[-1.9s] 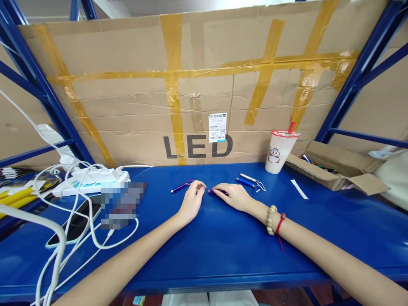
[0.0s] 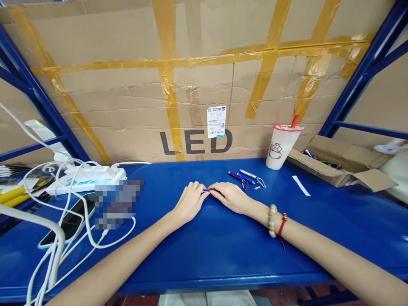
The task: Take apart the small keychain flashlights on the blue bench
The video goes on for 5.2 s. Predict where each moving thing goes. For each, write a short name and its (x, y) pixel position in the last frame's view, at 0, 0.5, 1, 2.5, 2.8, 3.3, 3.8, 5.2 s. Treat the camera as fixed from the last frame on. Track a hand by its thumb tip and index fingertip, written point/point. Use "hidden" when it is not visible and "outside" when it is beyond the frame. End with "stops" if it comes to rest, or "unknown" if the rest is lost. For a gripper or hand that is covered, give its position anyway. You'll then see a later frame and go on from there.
purple keychain flashlight: (207, 191) (210, 188) (212, 189) (213, 192) (215, 190) stops
left hand: (208, 192)/(205, 195) (206, 189)/(205, 189) (208, 194)/(209, 191) (206, 188)/(208, 188) (198, 182)/(205, 186) (196, 180)/(204, 185) (199, 183)/(206, 188) (200, 183)/(206, 189)

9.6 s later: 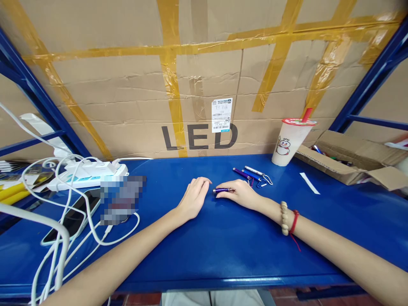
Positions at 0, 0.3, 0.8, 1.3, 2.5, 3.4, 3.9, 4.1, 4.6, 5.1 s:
purple keychain flashlight: (222, 190) (221, 189) (220, 188) (220, 189) (219, 188) (211, 189) (208, 186) (206, 187) (209, 189) (211, 189)
left hand: (206, 181)/(212, 186) (207, 181)/(212, 186) (207, 182)/(212, 187) (207, 182)/(212, 187) (207, 181)/(212, 186) (217, 191)/(216, 188) (217, 189)/(214, 186) (213, 183)/(211, 191) (213, 186)/(210, 195) (213, 187)/(209, 196)
right hand: (216, 195)/(213, 192) (216, 194)/(212, 191) (216, 195)/(211, 188) (216, 193)/(213, 191) (218, 191)/(213, 189) (217, 189)/(209, 181) (221, 181)/(211, 180) (220, 186)/(209, 180) (217, 195)/(218, 198) (219, 192)/(221, 197)

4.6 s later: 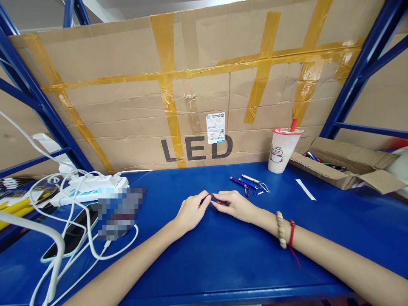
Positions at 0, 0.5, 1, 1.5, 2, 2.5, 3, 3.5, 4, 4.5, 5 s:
purple keychain flashlight: (238, 181) (238, 181) (238, 181) (238, 181) (238, 181) (238, 181) (239, 182) (223, 188) (218, 195) (216, 198) hidden
purple keychain flashlight: (206, 199) (208, 199) (207, 198) (207, 201) (205, 192) (214, 194) (234, 183) (219, 191) (215, 199) (215, 200) (214, 205)
blue keychain flashlight: (247, 183) (247, 183) (247, 183) (247, 183) (247, 183) (247, 183) (243, 180) (221, 187) (218, 193) (219, 194) hidden
silver keychain flashlight: (250, 178) (250, 178) (250, 178) (250, 178) (250, 178) (250, 178) (245, 176) (216, 185) (214, 190) (214, 191) hidden
left hand: (210, 196)/(207, 205) (210, 197)/(207, 206) (211, 199)/(212, 198) (211, 199)/(211, 195) (206, 192)/(208, 192) (210, 199)/(208, 189) (208, 200)/(208, 191) (211, 199)/(211, 188) (212, 200)/(213, 190) (213, 202)/(214, 190) (218, 208)/(217, 193)
right hand: (213, 204)/(215, 208) (215, 201)/(218, 207) (215, 194)/(212, 195) (214, 192)/(210, 194) (213, 193)/(209, 192) (217, 197)/(214, 194) (233, 187)/(250, 177) (222, 193)/(218, 185) (232, 186)/(235, 183) (226, 195)/(223, 193) (217, 194)/(211, 192)

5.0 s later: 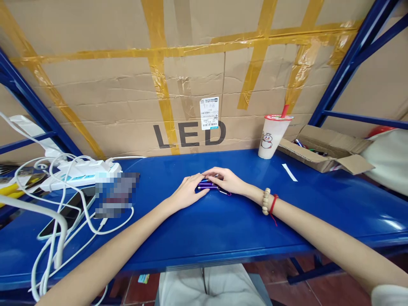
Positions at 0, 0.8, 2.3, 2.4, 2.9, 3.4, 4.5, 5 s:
purple keychain flashlight: hidden hidden hidden hidden (177, 172) (168, 180) stops
purple keychain flashlight: (205, 186) (205, 184) (199, 186) (199, 185) (198, 181) (198, 175) stops
blue keychain flashlight: hidden hidden hidden hidden (176, 170) (166, 178) stops
silver keychain flashlight: hidden hidden (199, 177) (197, 175) (173, 168) (164, 177) stops
left hand: (209, 189)/(209, 176) (203, 186)/(207, 176) (194, 181)/(198, 181) (192, 180)/(194, 181) (175, 173)/(177, 176) (197, 174)/(193, 179) (194, 173)/(192, 182) (195, 175)/(193, 184)
right hand: (209, 176)/(203, 174) (213, 178)/(209, 177) (208, 187)/(206, 183) (208, 185)/(207, 183) (210, 182)/(211, 180) (203, 178)/(204, 178) (197, 181)/(201, 185) (199, 181)/(204, 186)

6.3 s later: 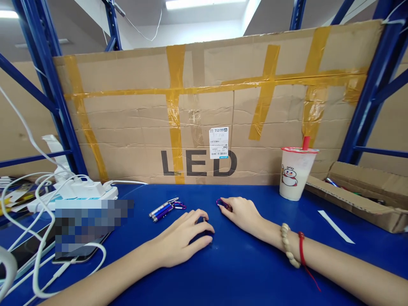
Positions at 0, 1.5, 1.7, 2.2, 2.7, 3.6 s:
flashlight end cap with purple carabiner: (222, 204) (222, 215) stops
left hand: (210, 236)/(215, 237) (202, 221)/(203, 220) (200, 221)/(202, 220) (195, 216)/(202, 212) (197, 217)/(203, 212) (199, 216)/(198, 220)
right hand: (221, 206)/(221, 208) (207, 213)/(206, 214) (207, 216)/(206, 218) (211, 214)/(204, 213) (219, 211)/(209, 205) (208, 219)/(207, 217)

